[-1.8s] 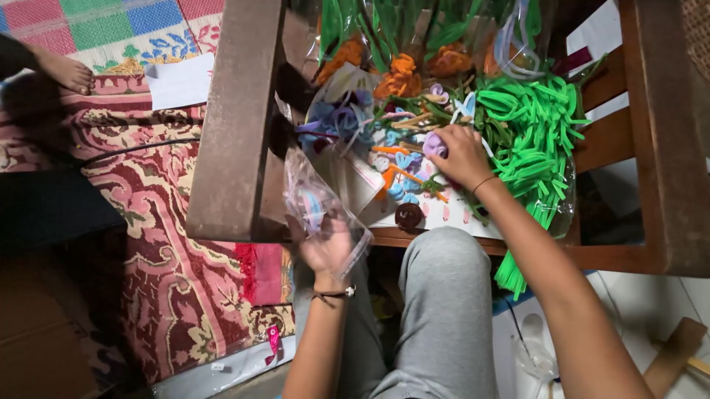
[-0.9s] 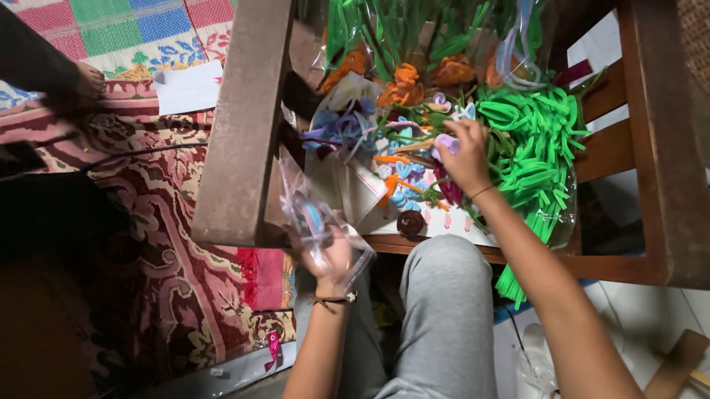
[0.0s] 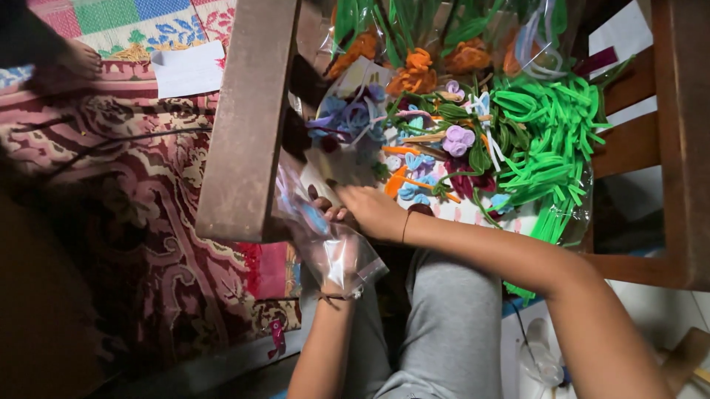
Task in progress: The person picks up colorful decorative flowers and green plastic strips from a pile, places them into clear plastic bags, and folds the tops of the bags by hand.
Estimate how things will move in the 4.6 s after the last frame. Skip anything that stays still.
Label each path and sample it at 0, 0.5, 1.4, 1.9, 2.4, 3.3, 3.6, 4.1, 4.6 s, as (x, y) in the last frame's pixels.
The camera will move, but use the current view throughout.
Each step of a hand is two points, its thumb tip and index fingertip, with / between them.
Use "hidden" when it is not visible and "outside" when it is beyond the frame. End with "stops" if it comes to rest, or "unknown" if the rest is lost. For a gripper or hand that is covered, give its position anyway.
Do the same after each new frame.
clear bag with pastel pipe cleaners: (322, 226) (326, 226) (324, 227) (326, 225) (344, 203) stops
lilac pipe cleaner flower: (458, 140) (458, 140) (494, 138) (526, 139) (459, 181) stops
pack of empty plastic bags: (338, 174) (349, 183) (356, 197) stops
bunch of dark green pipe cleaner leaves: (479, 133) (479, 133) (496, 125) (526, 130) (502, 143) (501, 148) (502, 148) (506, 149) (510, 149)
left hand: (287, 225)/(306, 192) (289, 224)/(310, 191) (285, 223)/(309, 192) (289, 225)/(301, 200) (338, 203)/(329, 186) (346, 207)/(346, 197) (345, 207)/(343, 197) (331, 204)/(330, 190) (326, 208)/(323, 197)
right hand: (344, 215)/(337, 194) (371, 166)/(364, 163) (492, 115)/(505, 109) (539, 114)/(547, 112) (510, 130)/(520, 124) (510, 141)/(521, 136) (511, 142)/(523, 138) (519, 139)/(529, 136) (529, 138)/(540, 137)

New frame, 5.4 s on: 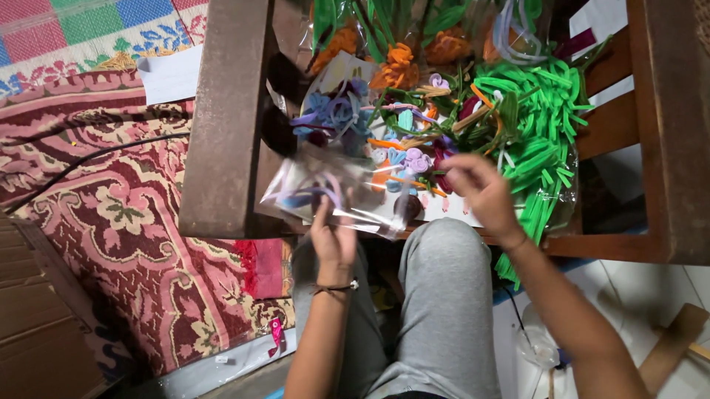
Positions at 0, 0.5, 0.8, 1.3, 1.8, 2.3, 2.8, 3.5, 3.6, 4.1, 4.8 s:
clear bag with pastel pipe cleaners: (327, 193) (339, 195) (350, 205) (438, 206) (456, 210) (469, 221) (396, 282) (270, 190) (265, 184) (249, 167) (226, 165)
left hand: (326, 199)/(321, 186) (335, 199)/(334, 188) (322, 202)/(328, 189) (364, 208)/(372, 191) (381, 216)/(379, 192) (386, 240)/(384, 209) (384, 276)/(372, 222) (327, 224)/(304, 187) (322, 213)/(294, 178) (302, 202)/(286, 182) (295, 202)/(280, 182)
right hand: (449, 176)/(444, 168) (407, 224)/(413, 199) (420, 222)/(420, 217) (526, 227)/(524, 219) (550, 232)/(548, 224) (530, 237)/(526, 228) (459, 360)/(467, 352) (499, 271)/(492, 265) (494, 254)/(486, 249) (471, 231)/(463, 228) (464, 191)/(455, 187)

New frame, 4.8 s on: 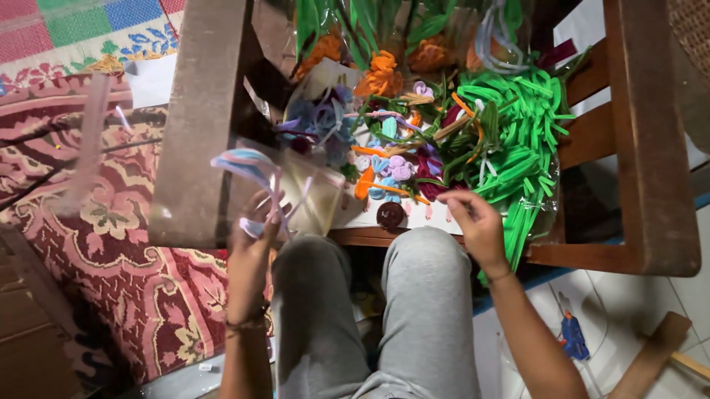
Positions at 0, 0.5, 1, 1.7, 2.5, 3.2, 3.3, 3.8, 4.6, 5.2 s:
clear bag with pastel pipe cleaners: (205, 177) (226, 201) (234, 202) (232, 205) (229, 207) (229, 218) (227, 218) (238, 220) (250, 219) (252, 211)
bunch of dark green pipe cleaner leaves: (461, 133) (461, 133) (436, 165) (430, 164) stops
blue and white pipe cleaner ears: hidden hidden (447, 144) (452, 143) (463, 140) (414, 120) (405, 111) (437, 87) (463, 58) (434, 80)
left hand: (277, 215)/(263, 193) (294, 225)/(267, 207) (303, 224)/(274, 208) (306, 218)/(289, 212) (303, 217)/(287, 211) (300, 226)/(281, 218) (301, 228)/(289, 222) (303, 234)/(307, 231) (303, 244)/(297, 224) (298, 229)/(310, 254)
right hand: (450, 202)/(442, 199) (470, 138)/(544, 107) (434, 185)/(444, 146) (458, 174)/(467, 144) (474, 151)/(478, 144) (431, 124)/(434, 114) (422, 115)/(425, 105) (461, 89)/(458, 84) (482, 66)/(477, 63) (454, 87)/(451, 79)

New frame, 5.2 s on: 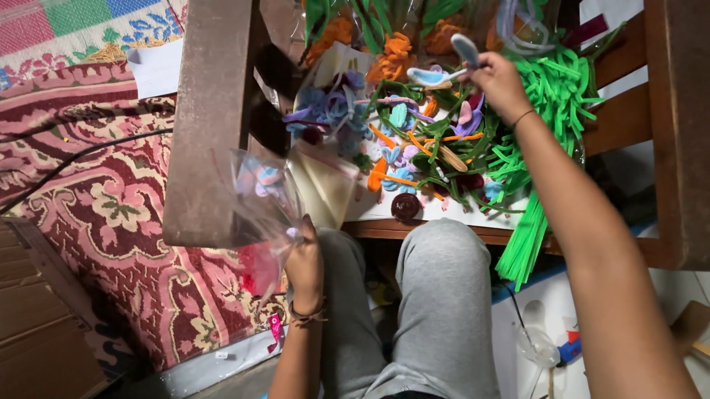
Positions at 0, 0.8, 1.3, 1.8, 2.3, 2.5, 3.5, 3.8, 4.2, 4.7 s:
bunch of dark green pipe cleaner leaves: (446, 153) (450, 156) (466, 162) (473, 153) (466, 146) (461, 147) (468, 126) stops
blue and white pipe cleaner ears: (449, 67) (405, 104) stops
bunch of blue and purple flowers: (330, 109) (330, 109) (330, 109) (330, 109) (330, 109) (330, 109) (331, 109) (350, 107) (375, 106) (361, 119)
left hand: (306, 223)/(318, 248) (310, 235)/(309, 215) (309, 239)/(308, 218) (306, 237)/(308, 216) (309, 233)/(309, 213) (307, 225)/(311, 228) (308, 241)/(307, 211) (305, 239)/(303, 209) stops
right hand: (469, 74)/(466, 65) (416, 134)/(421, 115) (438, 157)/(433, 135) (458, 137)/(454, 114) (427, 167)/(426, 152) (419, 168)/(409, 150) (353, 133)/(344, 115) (372, 115)/(371, 108) (401, 101)/(392, 98) (386, 174)/(369, 140)

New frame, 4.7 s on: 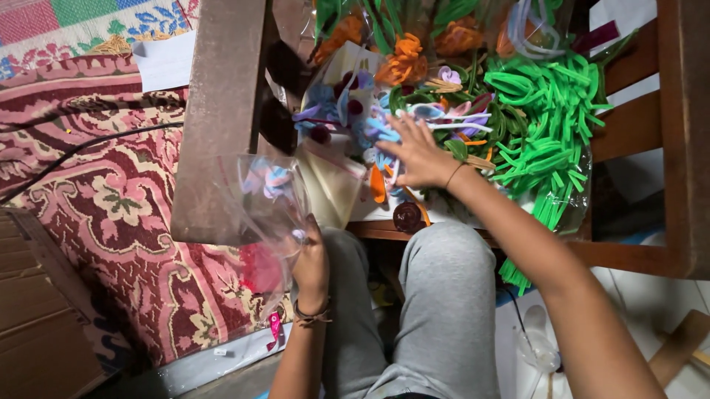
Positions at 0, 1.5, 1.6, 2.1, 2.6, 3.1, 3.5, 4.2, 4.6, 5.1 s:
bunch of blue and purple flowers: (373, 124) (354, 102) stops
wrapped orange flower with lavender loops: (529, 30) (529, 30) (529, 30) (529, 30) (529, 30) (529, 30) (529, 30) (529, 30) (546, 34) (557, 28)
left hand: (310, 240)/(311, 213) (311, 236)/(312, 219) (309, 228)/(308, 216) (321, 213)/(279, 194) (319, 209)/(272, 191) (321, 209)/(273, 188) (318, 210)/(282, 186) (318, 211)/(288, 191) (317, 210)/(306, 200) (319, 211)/(288, 193)
right hand: (395, 179)/(379, 145) (427, 159)/(435, 128) (424, 155)/(423, 131) (418, 155)/(406, 136) (512, 113)/(505, 80) (521, 113)/(513, 80) (502, 110)/(495, 93) (502, 119)/(509, 87) (503, 118)/(516, 72) (535, 93)/(533, 61)

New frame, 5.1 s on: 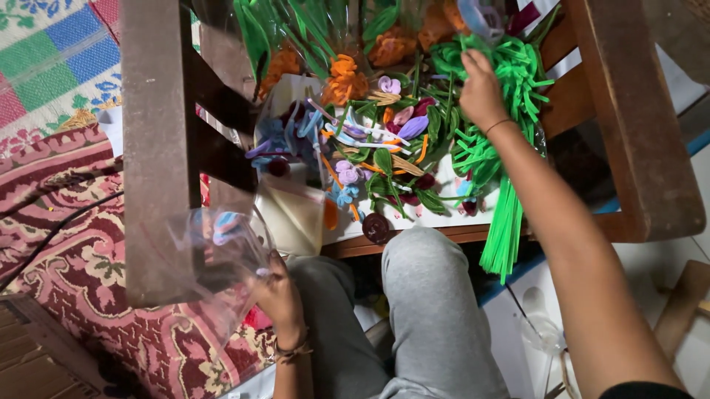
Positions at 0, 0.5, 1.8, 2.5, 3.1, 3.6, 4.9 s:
clear bag with pastel pipe cleaners: (217, 253) (220, 256) (220, 247) (225, 242) (272, 252) (351, 288) (302, 211)
bunch of dark green pipe cleaner leaves: (399, 158) (399, 158) (402, 146) (420, 137) stops
blue and white pipe cleaner ears: (357, 134) (357, 134) (377, 96) (355, 128) stops
wrapped orange flower with lavender loops: (468, 17) (461, 37) stops
left hand: (274, 253)/(240, 242) (273, 255)/(232, 246) (274, 251)/(222, 246) (273, 255)/(237, 245) (282, 258)/(254, 239) (330, 280)/(329, 240) (333, 268)/(301, 224)
right hand: (471, 80)/(461, 51) (447, 104)/(436, 97) (429, 113)/(441, 81) (468, 127)/(461, 120) (453, 210)/(443, 205) (393, 270)/(403, 202) (484, 168)/(476, 151)

